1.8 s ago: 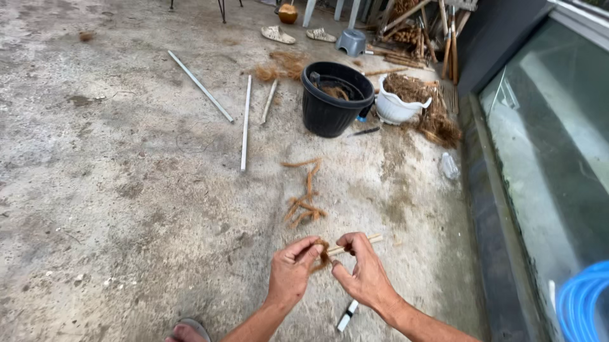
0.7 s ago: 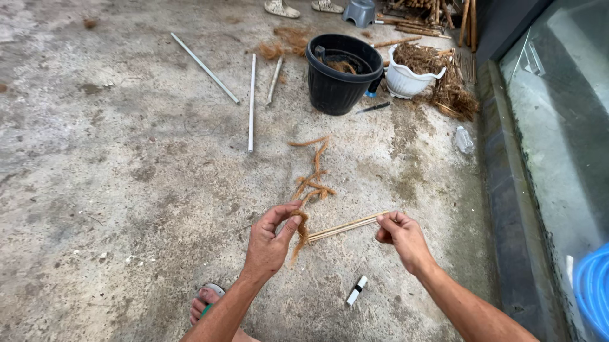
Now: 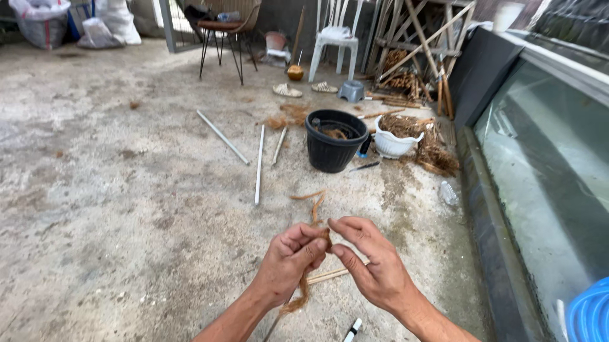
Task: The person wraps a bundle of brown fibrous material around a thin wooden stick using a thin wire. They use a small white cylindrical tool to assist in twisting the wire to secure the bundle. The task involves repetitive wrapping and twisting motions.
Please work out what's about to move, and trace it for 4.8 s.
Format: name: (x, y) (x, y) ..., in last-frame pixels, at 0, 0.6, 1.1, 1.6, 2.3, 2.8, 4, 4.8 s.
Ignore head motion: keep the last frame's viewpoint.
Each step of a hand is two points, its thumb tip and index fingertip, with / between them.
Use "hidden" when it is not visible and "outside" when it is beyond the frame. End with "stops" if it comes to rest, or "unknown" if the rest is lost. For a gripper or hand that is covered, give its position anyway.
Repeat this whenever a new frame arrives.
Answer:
brown fiber bundle on a thin stick: (308, 271) (339, 288) (347, 288) (316, 236) (286, 218) (269, 249) (264, 259) (256, 271)
left hand: (321, 242)/(325, 241) (380, 271)/(376, 260) (381, 278)/(372, 268) (329, 246)/(325, 239) (289, 225)/(285, 227) (277, 232)/(274, 234) (253, 248)/(256, 237) (258, 254)/(264, 248)
right hand: (336, 251)/(333, 225) (390, 277)/(387, 257) (390, 285)/(394, 272) (339, 241)/(339, 230) (299, 228)/(292, 219) (288, 232)/(284, 228) (273, 246)/(267, 247) (265, 262)/(264, 250)

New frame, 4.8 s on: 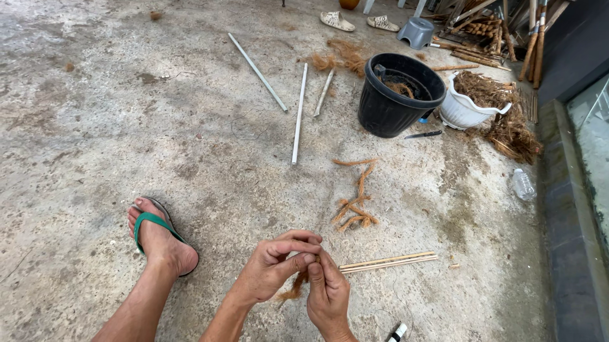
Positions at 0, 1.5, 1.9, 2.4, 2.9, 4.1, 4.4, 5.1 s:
brown fiber bundle on a thin stick: (302, 277) (302, 280) (299, 285) (301, 275) (307, 283) (305, 292) (321, 271) (330, 258)
left hand: (309, 259)/(317, 252) (307, 261)/(319, 252) (308, 269)/(318, 267) (305, 258)/(320, 253) (315, 262)/(328, 261) (314, 267)/(308, 273) (317, 268)/(326, 268) (327, 264)/(333, 259)
right hand: (313, 263)/(311, 245) (312, 265)/(329, 236) (309, 272)/(323, 240) (319, 270)/(328, 237) (322, 267)/(317, 251) (326, 278)/(316, 265) (329, 273)/(325, 261) (335, 264)/(334, 253)

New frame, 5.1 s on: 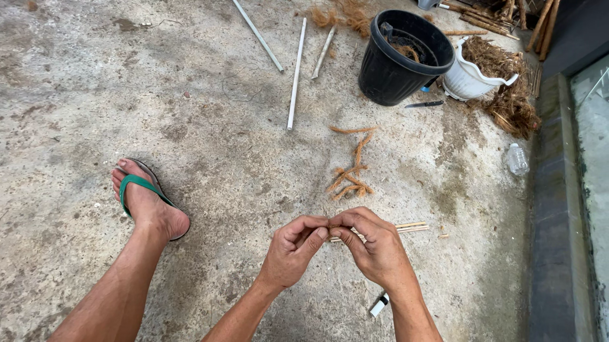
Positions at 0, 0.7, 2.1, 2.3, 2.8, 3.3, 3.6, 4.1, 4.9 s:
brown fiber bundle on a thin stick: (327, 227) (327, 230) (319, 240) (319, 243) (317, 250) (322, 237) (325, 234) stops
left hand: (324, 233)/(330, 228) (322, 238)/(324, 233) (315, 240)/(322, 235) (317, 243)/(319, 242) (319, 242)/(328, 238) (335, 248)/(337, 234) (329, 244)/(334, 229) (313, 244)/(314, 238) (321, 247)/(317, 239)
right hand: (333, 233)/(332, 222) (327, 236)/(325, 222) (324, 248)/(320, 238) (323, 250)/(319, 239) (329, 248)/(323, 234) (333, 237)/(330, 227) (335, 231)/(335, 222) (342, 222)/(341, 214) (343, 223)/(342, 214)

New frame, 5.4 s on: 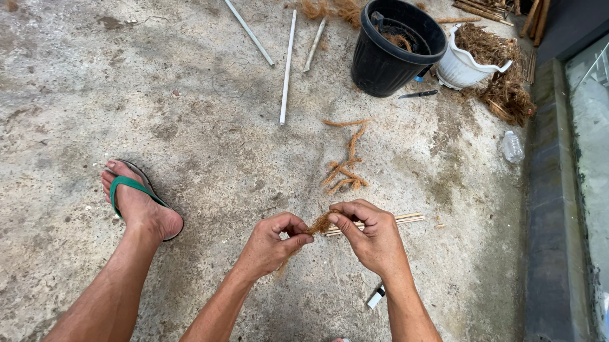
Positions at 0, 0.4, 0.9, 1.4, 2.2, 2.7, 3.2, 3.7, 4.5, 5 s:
left hand: (309, 241)/(307, 239) (311, 242)/(306, 239) (311, 243)/(306, 238) (311, 244)/(303, 241) (310, 243)/(302, 241) (311, 246)/(303, 244) (313, 251)/(298, 233) (316, 230)/(316, 220) (314, 233)/(311, 235) (318, 237)/(314, 238)
right hand: (332, 219)/(330, 211) (330, 218)/(329, 210) (328, 218)/(327, 210) (325, 219)/(325, 210) (325, 219)/(324, 210) (323, 220)/(322, 213) (323, 220)/(323, 213) (322, 220)/(321, 211) (314, 233)/(313, 219) (322, 233)/(316, 223)

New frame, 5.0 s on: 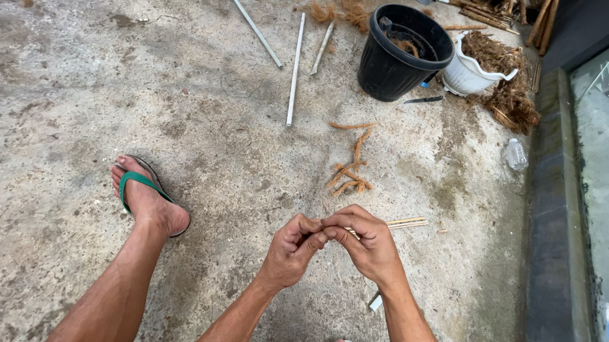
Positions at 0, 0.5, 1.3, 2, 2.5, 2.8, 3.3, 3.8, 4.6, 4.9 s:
brown fiber bundle on a thin stick: (320, 230) (310, 246) (305, 251) (307, 255) (307, 255) (304, 257) (323, 231) (318, 218) stops
short white tube with black wire band: (377, 301) (377, 301) (377, 301) (377, 301) (377, 301) (377, 301) (377, 301) (377, 301) (383, 263) (362, 299)
left hand: (324, 237)/(320, 238) (314, 234)/(312, 235) (314, 235)/(312, 238) (312, 241)/(310, 244) (317, 238)/(311, 243) (311, 240)/(308, 242) (328, 239)/(335, 234) (318, 224)/(324, 222) stops
right hand: (328, 233)/(323, 222) (325, 241)/(318, 227) (323, 242)/(318, 228) (322, 247)/(316, 236) (320, 242)/(318, 230) (319, 245)/(315, 235) (332, 235)/(327, 225) (396, 242)/(400, 250) (370, 265)/(378, 257) (364, 314)/(357, 293)

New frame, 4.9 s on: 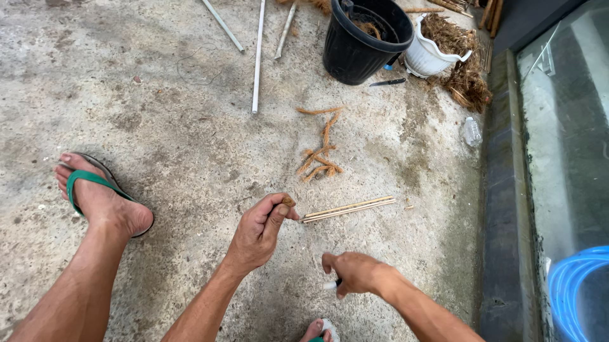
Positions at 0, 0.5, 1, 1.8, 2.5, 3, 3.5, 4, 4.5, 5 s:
brown fiber bundle on a thin stick: (287, 202) (299, 212) (307, 223) (309, 226) (313, 233) (305, 221) (316, 235) (311, 241) (303, 235) (300, 227)
short white tube with black wire band: (335, 284) (329, 230) (316, 220) (327, 214) (320, 222) (323, 208) (335, 223) (332, 238) (316, 232) (315, 225)
left hand: (286, 210)/(294, 206) (297, 218)/(306, 215) (304, 227)/(313, 223) (306, 234)/(312, 230) (310, 239)/(316, 236) (302, 229)/(309, 222) (312, 241)/(319, 238) (306, 246)/(313, 244) (299, 242)/(303, 244) (297, 233)/(303, 230)
right hand: (342, 295)/(333, 276) (340, 236)/(334, 228) (324, 225)/(322, 203) (320, 248)/(331, 185) (340, 233)/(341, 224) (320, 258)/(314, 257) (344, 225)/(330, 225) (348, 203)/(341, 200) (339, 230)/(329, 232) (313, 266)/(311, 265)

